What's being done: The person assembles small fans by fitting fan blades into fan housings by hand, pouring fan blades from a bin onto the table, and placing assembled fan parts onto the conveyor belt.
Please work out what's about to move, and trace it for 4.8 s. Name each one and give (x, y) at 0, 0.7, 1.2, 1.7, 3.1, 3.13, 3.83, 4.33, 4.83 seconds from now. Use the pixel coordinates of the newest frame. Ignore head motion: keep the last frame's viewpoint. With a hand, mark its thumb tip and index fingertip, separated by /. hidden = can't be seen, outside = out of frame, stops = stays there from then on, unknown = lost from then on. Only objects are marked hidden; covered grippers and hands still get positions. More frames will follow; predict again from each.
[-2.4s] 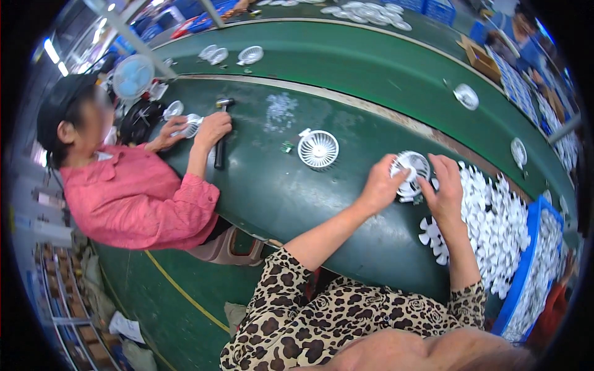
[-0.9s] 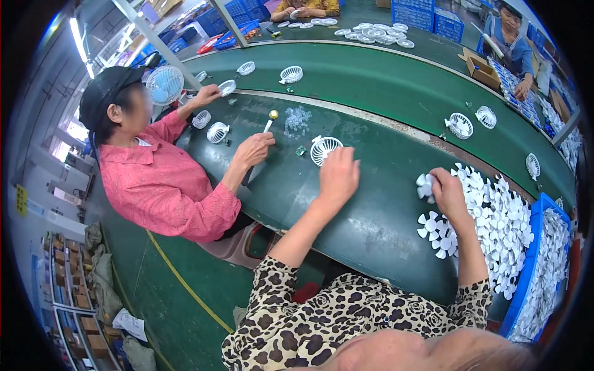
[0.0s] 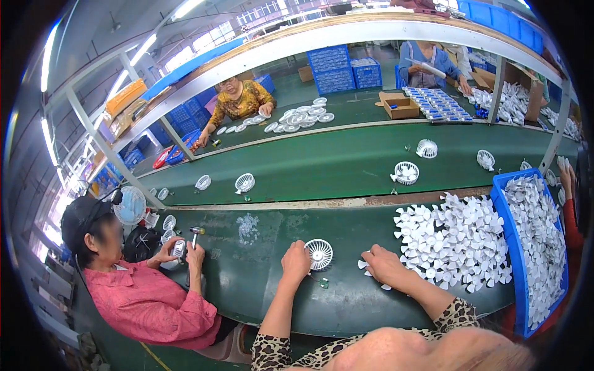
white round fan housing: (317, 254) (346, 244) (352, 246) (357, 255) (399, 176) stops
white round fan housing: (245, 183) (245, 183) (245, 183) (245, 183) (287, 177) (289, 177) (338, 252) (346, 250) (343, 246)
white fan blade: (368, 266) (363, 245) (352, 245) (357, 253) (399, 176) stops
white fan blade: (380, 281) (380, 281) (380, 281) (380, 281) (359, 277) (360, 276) (362, 284) (363, 256) (346, 246)
left hand: (310, 250)/(303, 247) (335, 236)/(347, 239) (354, 243)/(356, 242) (357, 253)/(354, 249) (290, 187)/(289, 185) (292, 186)/(292, 185) (327, 247)/(323, 242) (336, 242)/(347, 244) (351, 249)/(352, 243)
right hand: (370, 268)/(369, 260) (370, 253)/(370, 240) (358, 255)/(356, 242) (362, 258)/(369, 251) (359, 295)/(359, 285) (360, 295)/(360, 285) (368, 295)/(360, 283) (370, 268)/(370, 252) (357, 257)/(356, 241)

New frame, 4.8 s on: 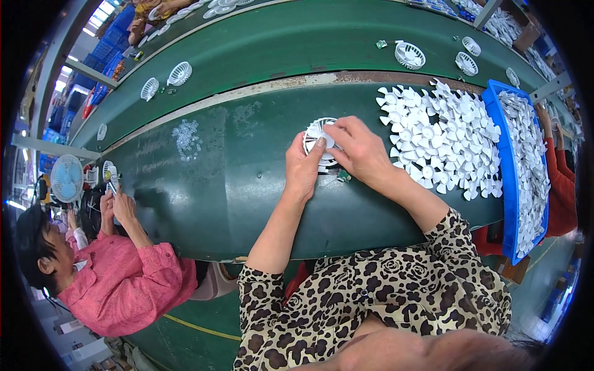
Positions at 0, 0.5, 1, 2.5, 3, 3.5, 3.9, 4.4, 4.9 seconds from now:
white round fan housing: (323, 141) (334, 147) (327, 144) (382, 35) stops
white round fan housing: (179, 73) (179, 73) (179, 73) (179, 73) (179, 73) (179, 73) (179, 73) (257, 33) (285, 145)
white round fan housing: (149, 89) (149, 89) (149, 89) (149, 89) (149, 89) (149, 89) (194, 63) (225, 56) (240, 114)
white fan blade: (322, 137) (331, 146) (325, 141) (382, 36) stops
white fan blade: hidden hidden (388, 99) (388, 99) (390, 94) (341, 161) (330, 169) (328, 166) (336, 174)
left hand: (323, 139)/(322, 131) (326, 145)/(324, 137) (322, 139)/(319, 132) (309, 138)/(306, 131) (324, 143)/(322, 136) (316, 137)/(311, 126) (224, 58)/(209, 58) (244, 58)/(246, 55) (262, 134)/(261, 129)
right hand: (334, 149)/(330, 128) (333, 153)/(341, 144) (334, 155)/(328, 136) (376, 111)/(378, 88) (398, 108)/(392, 93) (348, 179)/(343, 156) (340, 202)/(330, 179) (341, 202)/(331, 178) (338, 193)/(331, 171)

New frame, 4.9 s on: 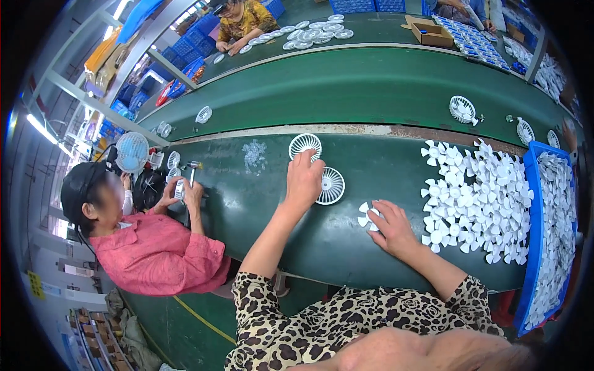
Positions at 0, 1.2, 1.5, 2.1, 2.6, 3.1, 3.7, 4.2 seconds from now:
white round fan housing: (328, 185) (355, 190) (353, 190) (384, 170) (412, 108) stops
white round fan housing: (305, 149) (305, 149) (305, 149) (305, 149) (329, 175) (345, 179) (352, 176) (364, 186)
white fan blade: (370, 216) (359, 192) (359, 189) (384, 169) (412, 107) stops
white fan blade: hidden hidden hidden hidden (430, 146) (394, 180) (371, 175) (361, 183)
left hand: (321, 169)/(321, 165) (358, 176)/(368, 177) (369, 184)/(371, 177) (354, 173)/(346, 163) (341, 176)/(336, 165) (331, 168)/(331, 170) (341, 165)/(356, 168) (371, 182)/(368, 176)
right hand: (373, 234)/(372, 214) (381, 203)/(383, 187) (378, 198)/(378, 181) (390, 166)/(395, 161) (427, 157)/(425, 152) (403, 183)/(401, 170) (384, 183)/(386, 168) (381, 187)/(383, 167)

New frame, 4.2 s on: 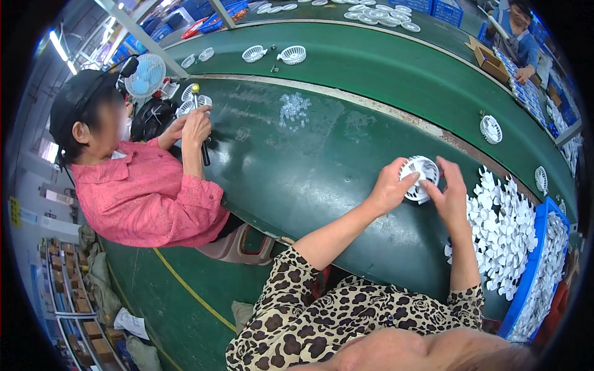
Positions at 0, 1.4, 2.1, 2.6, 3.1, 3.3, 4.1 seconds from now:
white round fan housing: (419, 178) (544, 177) stops
white fan blade: (419, 174) (544, 177) stops
white fan blade: hidden (408, 196) (406, 190) (405, 158) (399, 152) (401, 155) (412, 86)
left hand: (417, 176)/(414, 170) (402, 161)/(403, 160) (380, 141)/(381, 140) (398, 148)/(407, 155) (392, 147)/(400, 149) (394, 151)/(403, 153) (411, 173)/(410, 169)
right hand: (426, 184)/(435, 166) (408, 207)/(413, 192) (418, 203)/(420, 180) (409, 166)/(415, 152) (409, 159)/(412, 151) (404, 163)/(407, 151) (411, 94)/(416, 81)

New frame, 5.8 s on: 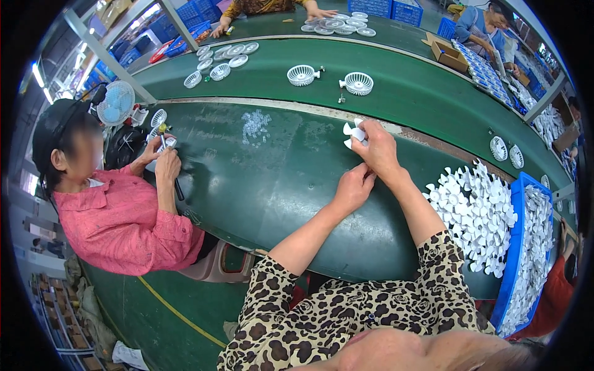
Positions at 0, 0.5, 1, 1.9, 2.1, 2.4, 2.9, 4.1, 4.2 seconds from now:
white round fan housing: (358, 83) (358, 83) (358, 83) (358, 83) (358, 83) (433, 90) (393, 155) (402, 179) (398, 178)
white round fan housing: (301, 75) (301, 75) (301, 75) (325, 83) (342, 85) (372, 93) (318, 154) (327, 156) (327, 156)
white fan blade: (356, 134) (393, 180) (385, 185) (371, 222) (377, 219) (377, 218) (380, 217) (391, 180) (388, 180)
left hand: (373, 175)/(373, 170) (367, 172)/(368, 168) (364, 171)/(364, 168) (335, 99)/(340, 84) (361, 93)/(369, 84) (390, 104)/(394, 103) (332, 168)/(346, 155) (373, 170)/(379, 175) (377, 175)/(381, 178)
right hand: (355, 140)/(361, 129) (387, 186)/(395, 171) (415, 141)/(417, 126) (365, 231)/(370, 220) (369, 233)/(374, 221) (367, 234)/(372, 220) (369, 226)/(374, 214) (384, 192)/(387, 178) (383, 192)/(386, 178)

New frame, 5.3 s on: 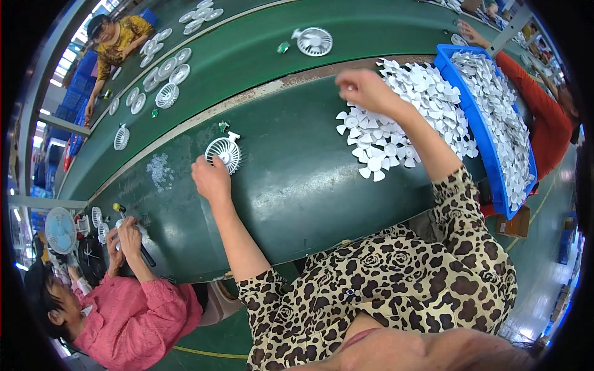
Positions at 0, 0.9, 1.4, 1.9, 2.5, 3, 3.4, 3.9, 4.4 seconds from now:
white round fan housing: (223, 156) (256, 141) (258, 144) (266, 144) (274, 149) (307, 42) stops
white round fan housing: (167, 96) (167, 96) (167, 96) (167, 96) (167, 96) (167, 96) (167, 96) (236, 38) (285, 61)
white round fan housing: (122, 138) (122, 138) (122, 138) (122, 138) (122, 138) (122, 138) (122, 138) (207, 67) (210, 111)
white fan blade: hidden (310, 152) (319, 149) (263, 148) (271, 146) (307, 42) stops
left hand: (214, 158)/(205, 160) (253, 140)/(256, 133) (259, 144)/(255, 138) (248, 138)/(266, 135) (276, 144)/(273, 142) (262, 143)/(257, 138) (203, 118)/(196, 102) (221, 77)/(229, 63) (222, 127)/(228, 116)
right hand: (345, 95)/(339, 84) (318, 150)/(313, 145) (327, 152)/(325, 146) (283, 154)/(278, 138) (282, 151)/(283, 143) (302, 126)/(300, 125) (302, 214)/(298, 209) (305, 218)/(299, 211) (300, 216)/(296, 211)

